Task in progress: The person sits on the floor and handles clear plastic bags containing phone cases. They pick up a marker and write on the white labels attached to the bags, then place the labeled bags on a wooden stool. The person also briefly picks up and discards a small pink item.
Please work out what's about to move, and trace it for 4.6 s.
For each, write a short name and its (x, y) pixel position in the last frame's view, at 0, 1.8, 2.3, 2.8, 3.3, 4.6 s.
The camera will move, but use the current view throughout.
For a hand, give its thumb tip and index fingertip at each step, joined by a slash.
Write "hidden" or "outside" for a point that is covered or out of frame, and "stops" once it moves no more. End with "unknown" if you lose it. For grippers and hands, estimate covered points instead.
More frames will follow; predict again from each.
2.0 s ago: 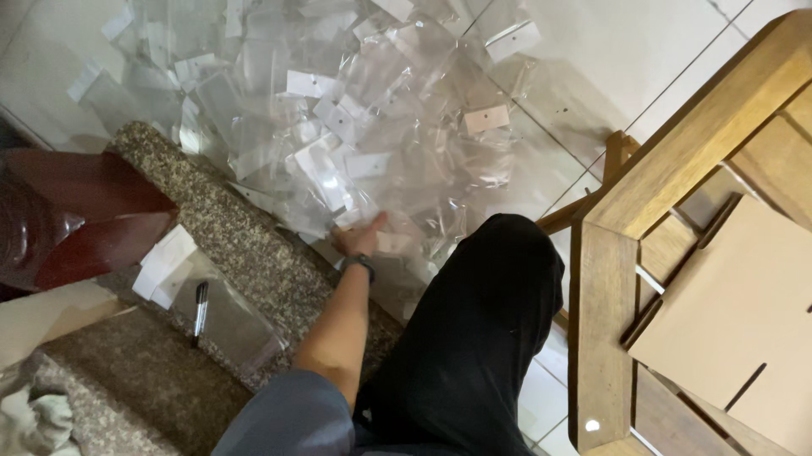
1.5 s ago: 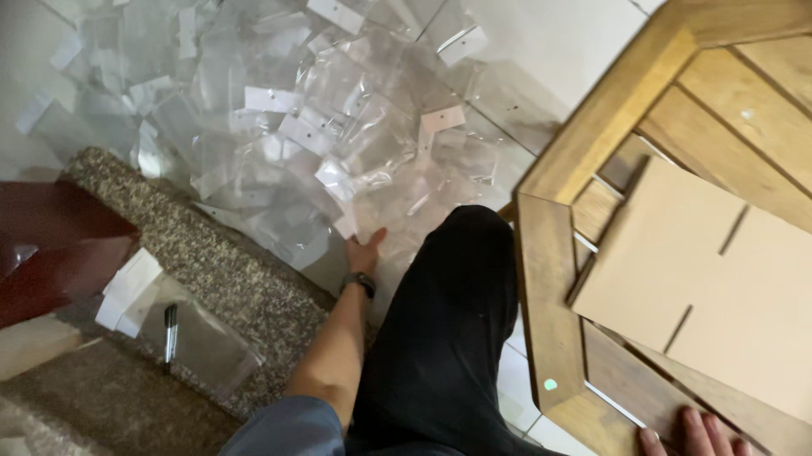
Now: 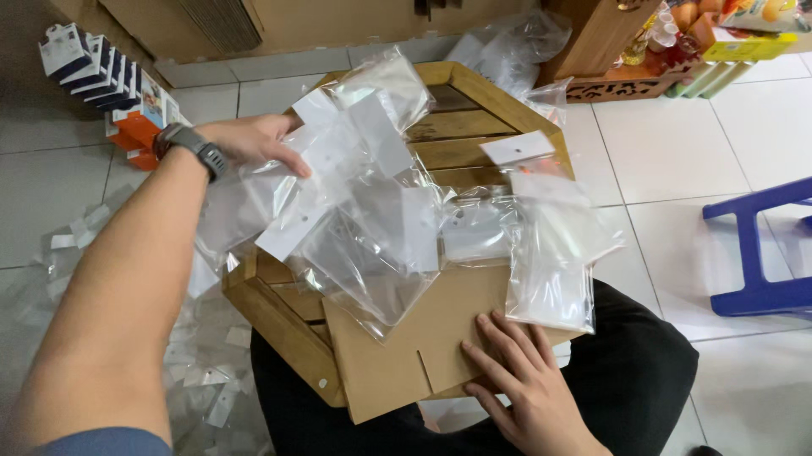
black marker pen: outside outside outside outside outside (434, 414)
flat brown cardboard sheet: (438, 339) (438, 339) (391, 314) (407, 322) (418, 300) (418, 300)
bagged clear phone case: hidden (581, 255) (659, 204) (528, 129) hidden hidden
bagged clear phone case: (387, 95) (408, 104) stops
left hand: (315, 179)/(329, 138) (352, 396)/(359, 371) (505, 353)/(524, 305) (520, 274)/(523, 231) outside outside
right hand: (469, 388)/(462, 341) (572, 285)/(592, 272) (651, 241)/(658, 219) (535, 207)/(556, 155) (441, 243)/(433, 229) outside

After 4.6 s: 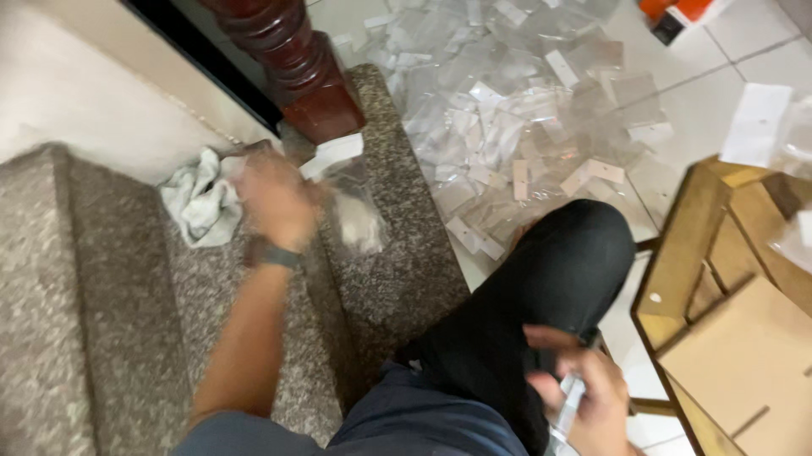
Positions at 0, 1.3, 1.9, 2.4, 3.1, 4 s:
black marker pen: (566, 408) outside outside outside outside outside
left hand: (318, 199)/(305, 181) outside/(757, 446) outside outside outside outside
right hand: (537, 377)/(560, 366) outside outside outside outside outside

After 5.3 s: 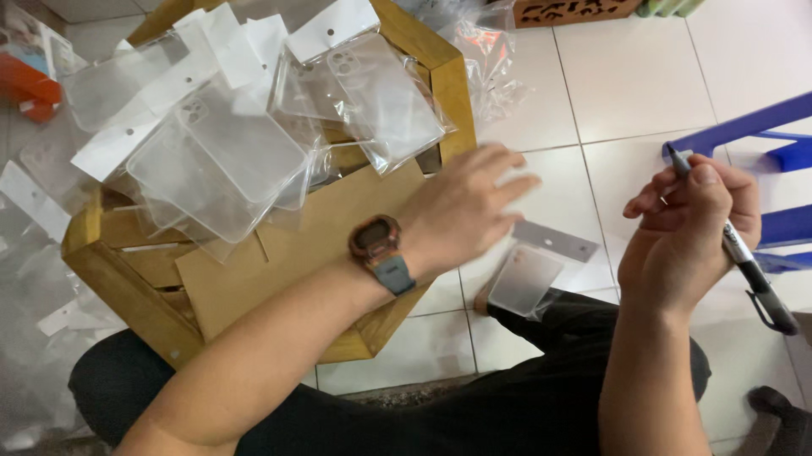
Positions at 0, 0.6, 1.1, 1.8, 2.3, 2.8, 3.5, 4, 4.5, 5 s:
black marker pen: (733, 241) (594, 222) (483, 240) (501, 243) (706, 229) (686, 224) (491, 240) (497, 237) (619, 205) (725, 209)
bagged clear phone case: (376, 89) (387, 266) (352, 308) (356, 307) (516, 263) (516, 263) hidden hidden hidden hidden
bagged clear phone case: (317, 89) (317, 89) (317, 89) (317, 89) (317, 89) (437, 117) (362, 306) (366, 306) (374, 313) (497, 241)
left hand: (509, 217)/(523, 174) (404, 307)/(391, 271) (388, 298)/(371, 246) (386, 298)/(370, 249) (525, 200)/(527, 139) (414, 133)/(429, 115) (368, 282)/(376, 245) (374, 282)/(384, 247) (401, 316)/(400, 253) (455, 178)/(438, 110)
right hand: (701, 173)/(681, 176) (540, 175)/(532, 173) (420, 229)/(420, 225) (443, 219)/(440, 218) (683, 160)/(669, 163) (667, 152)/(653, 159) (428, 220)/(425, 218) (429, 223)/(427, 221) (571, 157)/(559, 159) (700, 144)/(678, 154)

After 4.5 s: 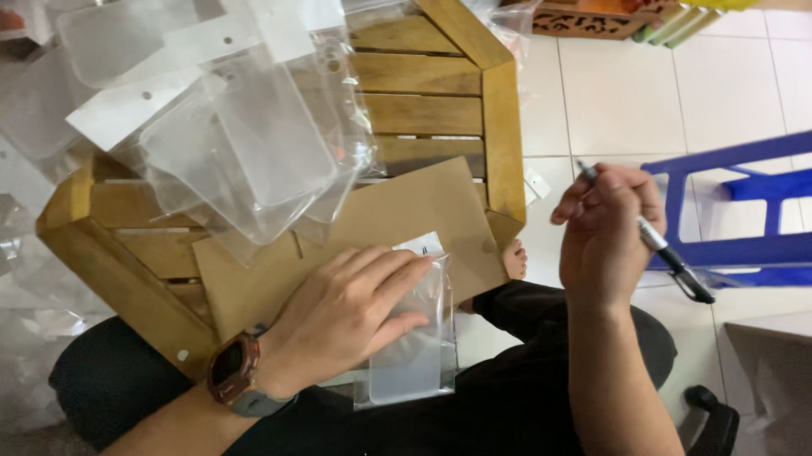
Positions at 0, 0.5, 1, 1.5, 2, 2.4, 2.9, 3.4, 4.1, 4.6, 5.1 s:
black marker pen: (647, 233) (734, 246) (609, 233) (510, 248) (520, 245) (654, 249) (663, 254) (615, 241) (533, 243) (510, 234) (554, 232)
bagged clear phone case: (409, 323) (527, 256) hidden hidden hidden hidden hidden hidden hidden hidden hidden
bagged clear phone case: (273, 124) (273, 124) (393, 290) (396, 315) (395, 314) (457, 302) hidden hidden hidden hidden hidden
bagged clear phone case: (203, 171) (203, 171) (203, 171) (203, 171) (203, 171) (203, 171) (192, 173) (190, 228) (397, 275) (392, 306) (398, 307)
left hand: (428, 325)/(432, 260) (491, 188)/(485, 118) (432, 389)/(405, 301) (402, 309)/(403, 248) (405, 310)/(406, 251) (469, 291)/(484, 232) (327, 208)/(283, 146) (259, 298)/(270, 255) (397, 282)/(398, 232) (402, 307)/(409, 240) (400, 310)/(412, 247)
right hand: (605, 181)/(594, 181) (720, 183)/(699, 191) (560, 181)/(553, 182) (447, 228)/(443, 224) (454, 226)/(451, 224) (617, 185)/(604, 190) (638, 192)/(625, 197) (580, 177)/(570, 182) (475, 208)/(471, 206) (447, 218)/(442, 215) (501, 190)/(494, 194)

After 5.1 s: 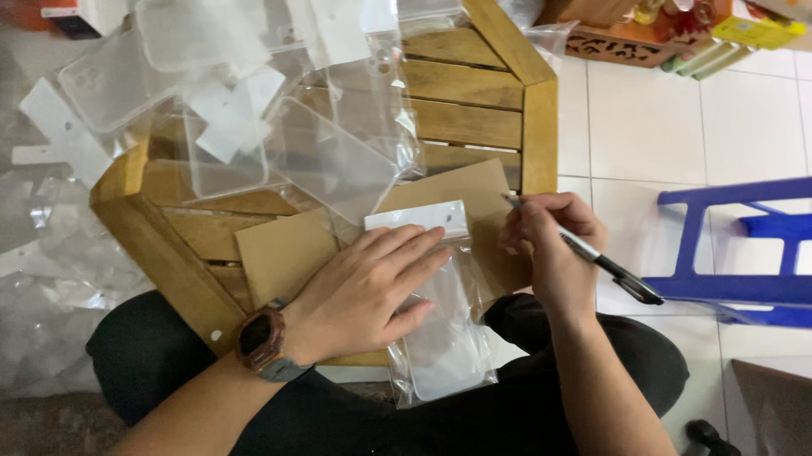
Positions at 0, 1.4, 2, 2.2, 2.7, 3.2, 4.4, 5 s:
black marker pen: (585, 250) (519, 258) (478, 255) (501, 266) (520, 255) (517, 252) (644, 285) (526, 207)
bagged clear phone case: (330, 156) (405, 314) (386, 262) (405, 298) (401, 301) (400, 303) hidden hidden
bagged clear phone case: (374, 89) (374, 89) (374, 89) (374, 89) (374, 89) (374, 89) (378, 51) (377, 294)
left hand: (428, 310)/(445, 251) (421, 315)/(419, 262) (383, 249)/(393, 236) (389, 295)/(394, 248) (419, 298)/(423, 245) (416, 301)/(420, 250) (377, 163)/(395, 114) (365, 294)/(368, 264)
right hand: (535, 204)/(528, 207) (460, 229)/(456, 225) (441, 243)/(434, 241) (457, 237)/(450, 232) (460, 233)/(457, 226) (457, 229)/(456, 227) (618, 220)/(611, 221) (483, 169)/(474, 170)

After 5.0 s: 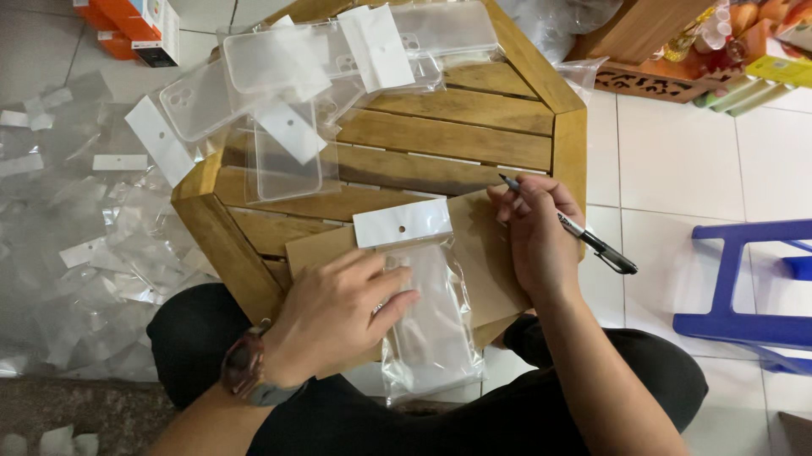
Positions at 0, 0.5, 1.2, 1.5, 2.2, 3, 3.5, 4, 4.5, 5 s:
black marker pen: (570, 224) (541, 265) (592, 281) (566, 280) (587, 266) (541, 218) (564, 274) (546, 270) (569, 286) (661, 256)
bagged clear phone case: (419, 301) (433, 321) (450, 313) (496, 274) hidden hidden hidden hidden hidden hidden
bagged clear phone case: (279, 60) (279, 60) (279, 60) (279, 60) (373, 119) (341, 101) (442, 327) (447, 329) (448, 326) (551, 269)
bagged clear phone case: hidden hidden hidden hidden (379, 239) (352, 219) (352, 219) (352, 219) (352, 219) (361, 223)
left hand: (408, 300)/(412, 272) (437, 309)/(446, 260) (460, 298)/(471, 248) (412, 131)/(432, 96) (335, 123)/(336, 107) (281, 116)/(292, 99) (431, 295)/(422, 270) (440, 299)/(452, 272) (444, 299)/(457, 268) (359, 241)/(378, 207)
right hand: (528, 187)/(519, 187) (479, 244)/(477, 240) (527, 252)/(520, 252) (517, 271)/(509, 275) (550, 254)/(540, 257) (528, 185)/(528, 196) (506, 245)/(502, 240) (487, 252)/(483, 247) (496, 263)/(492, 265) (604, 227)/(595, 225)

